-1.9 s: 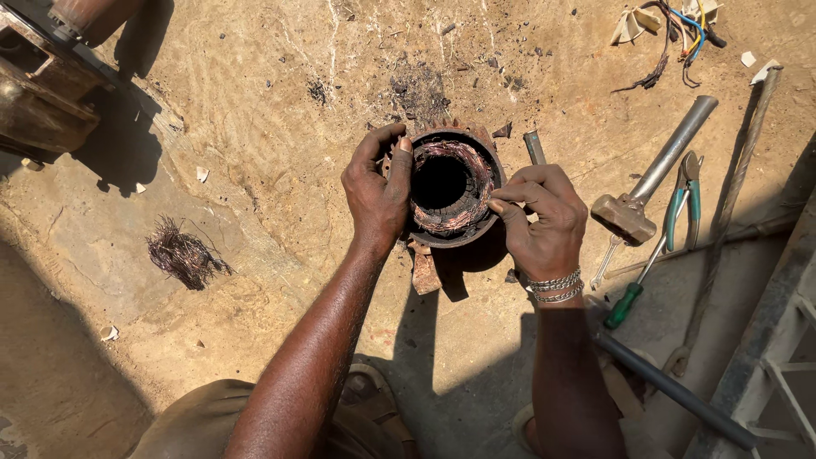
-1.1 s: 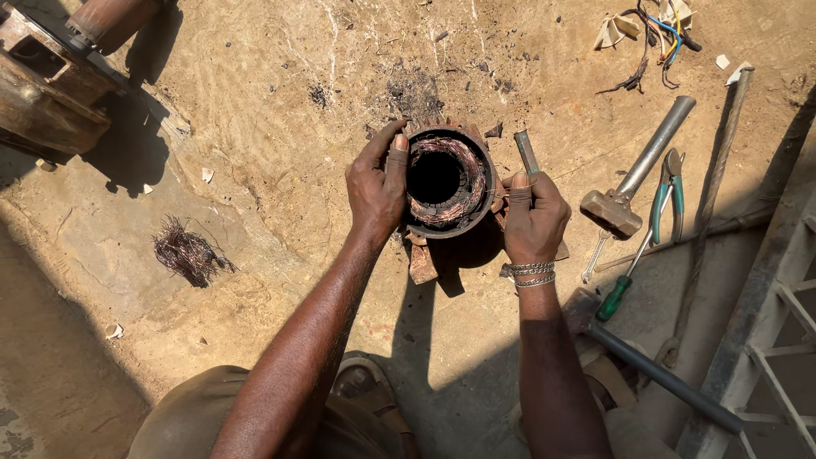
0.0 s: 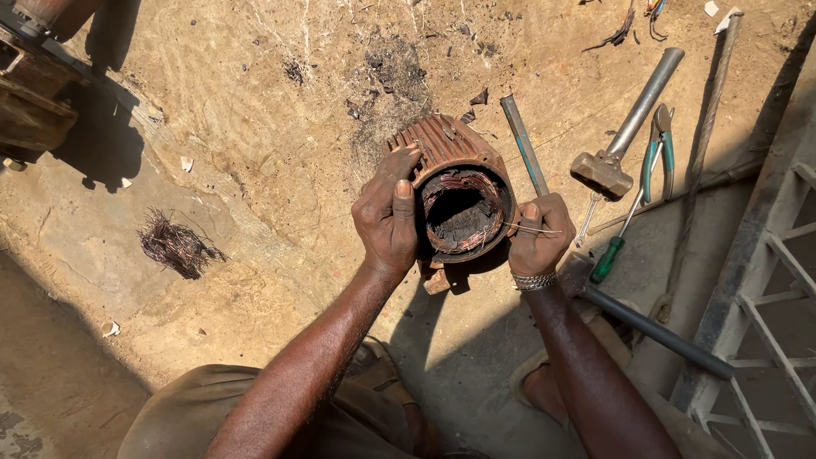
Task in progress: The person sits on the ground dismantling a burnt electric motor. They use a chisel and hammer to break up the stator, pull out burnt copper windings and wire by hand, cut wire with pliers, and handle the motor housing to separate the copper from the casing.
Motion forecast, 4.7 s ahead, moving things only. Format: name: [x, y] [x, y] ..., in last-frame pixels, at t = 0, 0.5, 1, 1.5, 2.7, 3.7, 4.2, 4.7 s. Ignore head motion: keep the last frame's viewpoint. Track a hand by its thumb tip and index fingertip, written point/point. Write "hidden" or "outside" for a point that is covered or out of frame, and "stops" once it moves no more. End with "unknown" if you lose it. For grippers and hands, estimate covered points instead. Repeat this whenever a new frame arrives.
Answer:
rusty finned motor housing with copper windings: [453, 194] [456, 207] [459, 208] [460, 210] [458, 207] [449, 187] [455, 188] [461, 184]
thin copper wire strand: [532, 229] [538, 246] [536, 250] [535, 252] [541, 238] [549, 205] [548, 204] [548, 194]
left hand: [405, 179]/[413, 154] [426, 203]/[426, 174] [412, 205]/[421, 179] [414, 206]/[420, 181] [419, 184]/[421, 166] [423, 148]/[422, 134] [421, 146]/[421, 135] [410, 135]/[418, 122]
right hand: [532, 202]/[526, 214] [540, 216]/[533, 225] [538, 218]/[531, 225] [538, 220]/[529, 226] [541, 211]/[534, 222] [540, 188]/[541, 204] [542, 185]/[541, 202] [543, 178]/[541, 195]

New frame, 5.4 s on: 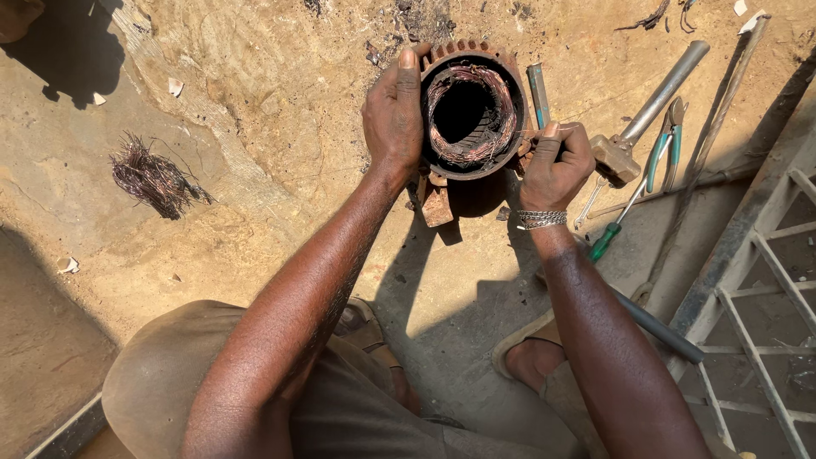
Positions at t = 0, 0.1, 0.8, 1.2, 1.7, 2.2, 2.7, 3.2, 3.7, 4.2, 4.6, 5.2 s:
rusty finned motor housing with copper windings: [469, 117] [466, 114] [463, 114] [453, 118] [451, 115] [447, 116] [457, 64] [449, 14] outside outside outside [433, 107]
left hand: [408, 60]/[423, 46] [404, 62]/[420, 47] [429, 77]/[417, 42] [386, 75]/[394, 76] [384, 80]/[387, 76] [414, 140]/[368, 118] [442, 60]/[370, 57] outside outside outside outside [399, 82]/[367, 39]
right hand: [554, 120]/[545, 142] [556, 120]/[545, 142] [559, 126]/[543, 144] [559, 99]/[545, 118] [569, 101]/[548, 110] [541, 122]/[512, 116] [561, 28]/[541, 57] [456, 38]/outside [381, 34]/outside outside outside [484, 99]/[512, 105]

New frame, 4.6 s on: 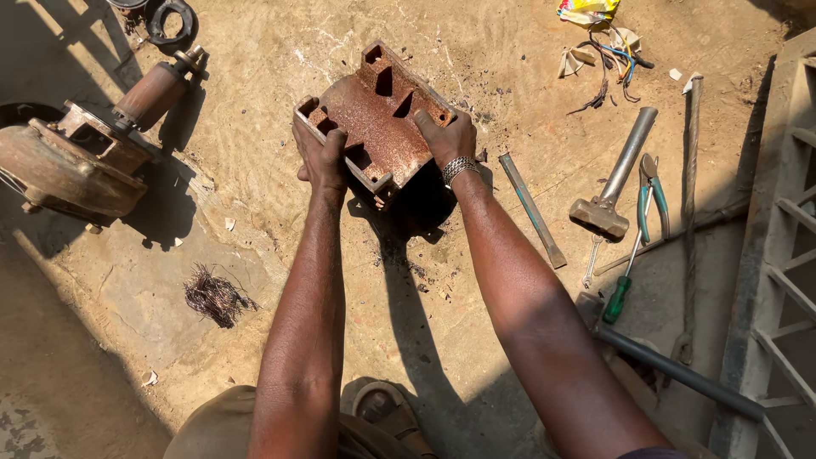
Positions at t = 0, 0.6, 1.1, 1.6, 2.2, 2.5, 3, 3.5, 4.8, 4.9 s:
rusty finned motor housing with copper windings: [376, 125] [422, 204] [401, 176] [384, 172] [375, 170] [370, 169] [374, 169] [373, 173] [349, 194] [347, 193]
left hand: [350, 123]/[307, 84] [383, 194]/[358, 167] [340, 100]/[348, 104] [326, 90]/[335, 93] [320, 76]/[327, 82] [320, 77]/[326, 80] [320, 76]/[329, 77] [321, 82]/[327, 86] [284, 137]/[314, 124] [284, 139]/[314, 127]
right hand: [404, 100]/[455, 101] [466, 189]/[497, 187] [433, 122]/[457, 114] [409, 107]/[437, 99] [391, 102]/[414, 96] [388, 99]/[409, 101] [388, 99]/[410, 102] [391, 108]/[416, 98] [332, 129]/[359, 107] [329, 129]/[357, 100]

